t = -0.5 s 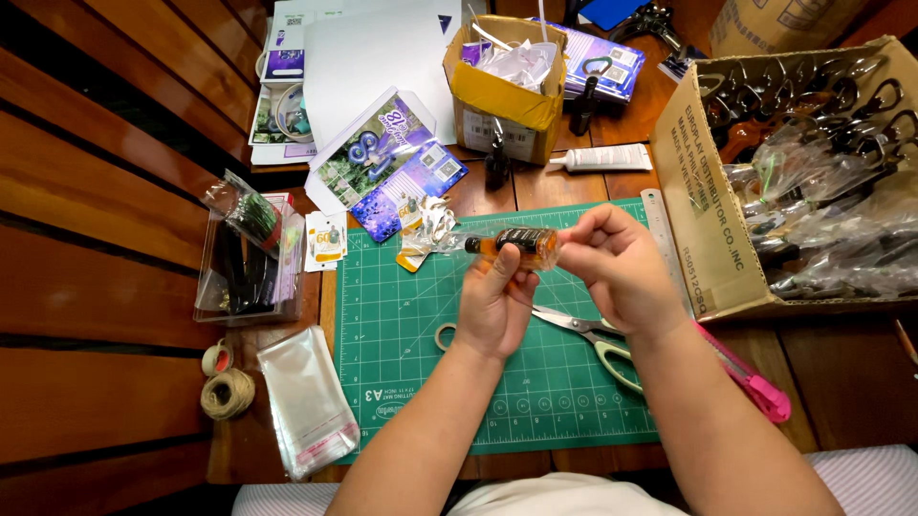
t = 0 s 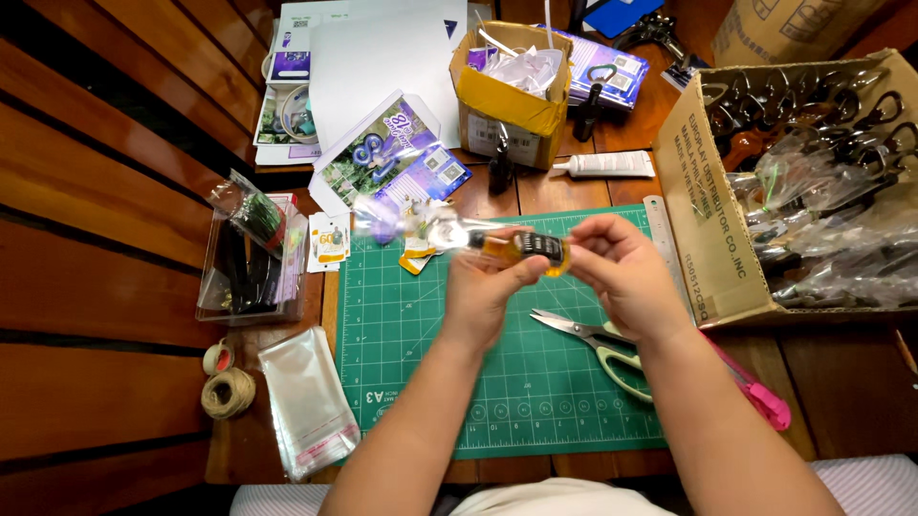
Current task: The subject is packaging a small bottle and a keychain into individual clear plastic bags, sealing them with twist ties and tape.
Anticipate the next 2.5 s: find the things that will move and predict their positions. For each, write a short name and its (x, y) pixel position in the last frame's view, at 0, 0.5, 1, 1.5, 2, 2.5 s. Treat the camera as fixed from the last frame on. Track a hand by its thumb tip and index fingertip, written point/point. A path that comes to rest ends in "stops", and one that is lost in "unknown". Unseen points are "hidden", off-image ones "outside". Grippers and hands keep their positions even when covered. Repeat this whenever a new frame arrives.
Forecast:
small amber bottle in clear plastic bag: (519, 247) (523, 255) (542, 266) (535, 262) (526, 261) (535, 262)
left hand: (541, 254)/(521, 233) (569, 286)/(546, 246) (558, 284)/(541, 274) (560, 270)/(521, 277) (552, 274)/(511, 270) (549, 320)/(538, 243)
right hand: (569, 250)/(579, 232) (563, 271)/(549, 259) (565, 259)/(585, 211) (547, 232)/(559, 186) (544, 227)/(549, 227) (587, 208)/(567, 195)

